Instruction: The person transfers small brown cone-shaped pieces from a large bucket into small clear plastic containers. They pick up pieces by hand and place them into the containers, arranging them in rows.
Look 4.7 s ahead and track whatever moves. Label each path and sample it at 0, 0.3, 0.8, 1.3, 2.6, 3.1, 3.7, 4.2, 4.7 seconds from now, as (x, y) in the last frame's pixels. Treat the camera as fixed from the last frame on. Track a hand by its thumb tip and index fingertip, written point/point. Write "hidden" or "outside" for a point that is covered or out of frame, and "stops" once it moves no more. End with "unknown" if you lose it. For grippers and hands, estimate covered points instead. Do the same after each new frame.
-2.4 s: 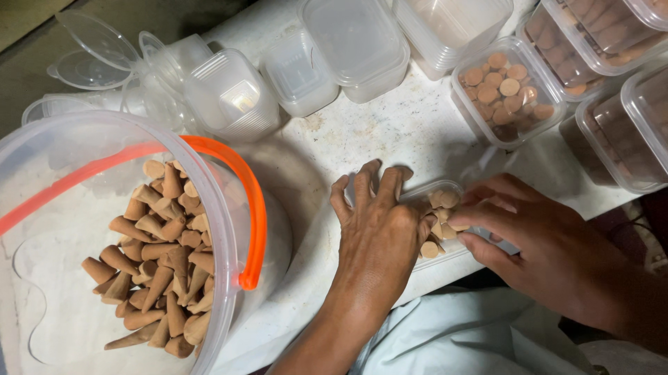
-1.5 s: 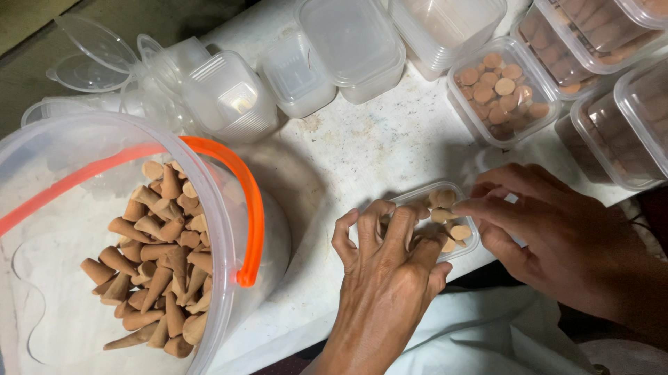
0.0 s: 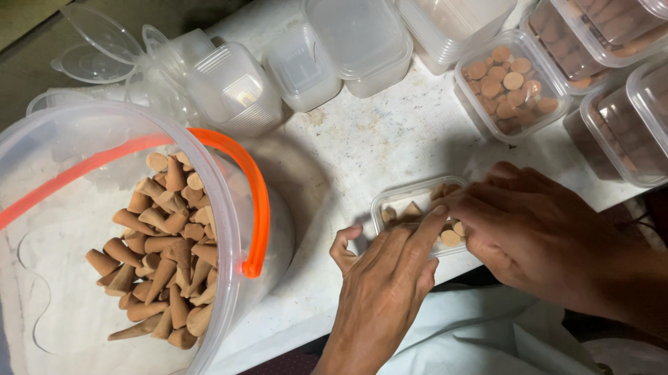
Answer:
small brown cone: (412, 210) (412, 210) (406, 215) (403, 218) (388, 218) (388, 225) (391, 231) hidden hidden
left hand: (422, 266)/(442, 211) (426, 265)/(433, 216) (426, 274)/(385, 212) (413, 272)/(388, 224) (406, 270)/(377, 215) (403, 265)/(377, 216) (405, 264)/(383, 221) (387, 236)/(375, 238) (394, 228)/(382, 237)
right hand: (487, 219)/(442, 219) (473, 238)/(422, 223) (446, 220)/(429, 212) (427, 210)/(447, 214) (432, 235)/(414, 237) (410, 235)/(430, 234) (409, 235)/(420, 236) (412, 235)/(433, 239) (409, 233)/(426, 236)

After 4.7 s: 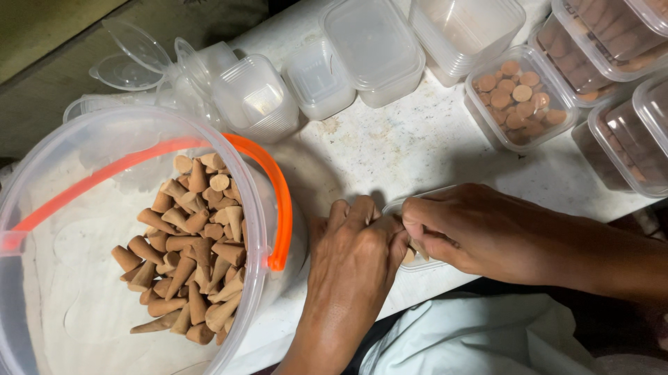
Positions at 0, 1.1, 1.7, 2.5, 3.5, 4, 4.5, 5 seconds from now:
left hand: (405, 235)/(393, 244) (404, 225)/(388, 228) (377, 247)/(370, 213) (380, 252)/(378, 222) (440, 272)/(418, 215) (439, 259)/(422, 223) (442, 249)/(428, 242) (440, 252)/(428, 242)
right hand: (420, 240)/(436, 243) (438, 234)/(447, 238) (421, 244)/(447, 240) (426, 240)/(449, 241) (443, 249)/(429, 231) (475, 241)/(461, 234) (459, 250)/(476, 250) (458, 243)/(463, 244)

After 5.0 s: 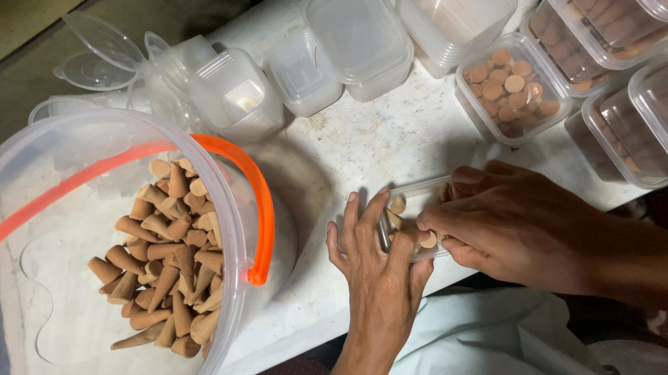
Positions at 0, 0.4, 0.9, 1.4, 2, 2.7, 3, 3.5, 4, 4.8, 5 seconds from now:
left hand: (432, 253)/(420, 242) (432, 255)/(432, 239) (431, 252)/(431, 234) (432, 252)/(429, 227) (422, 264)/(397, 221) (423, 267)/(385, 219) (402, 257)/(385, 219) (385, 254)/(376, 221) (385, 251)/(379, 219) (377, 248)/(368, 214) (378, 248)/(367, 215)
right hand: (451, 242)/(455, 243) (459, 257)/(392, 206) (446, 261)/(391, 200) (443, 269)/(385, 202) (443, 254)/(390, 214) (462, 242)/(397, 207) (443, 241)/(392, 225) (426, 249)/(383, 237) (455, 254)/(376, 221) (414, 221)/(417, 224) (415, 231)/(430, 227)

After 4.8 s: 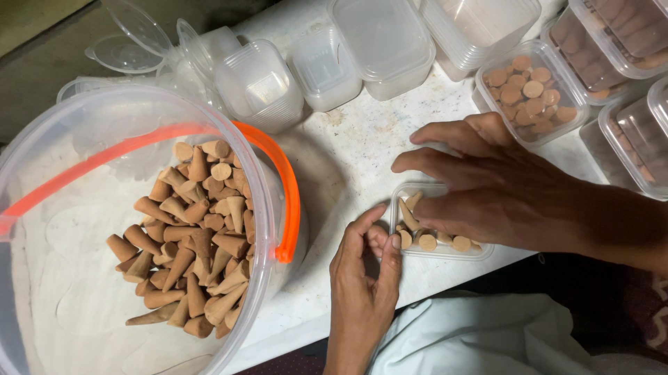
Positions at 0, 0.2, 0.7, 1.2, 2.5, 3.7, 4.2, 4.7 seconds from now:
left hand: (393, 241)/(385, 208) (394, 240)/(384, 208) (394, 241)/(382, 205) (395, 241)/(388, 202) (401, 217)/(400, 205) (400, 219)/(399, 208) (396, 223)/(392, 216) (396, 231)/(404, 206)
right hand: (430, 218)/(434, 220) (429, 228)/(444, 224) (428, 226)/(435, 222) (424, 214)/(437, 219) (415, 201)/(427, 207) (418, 218)/(425, 216) (417, 215)/(434, 221) (424, 208)/(442, 210)

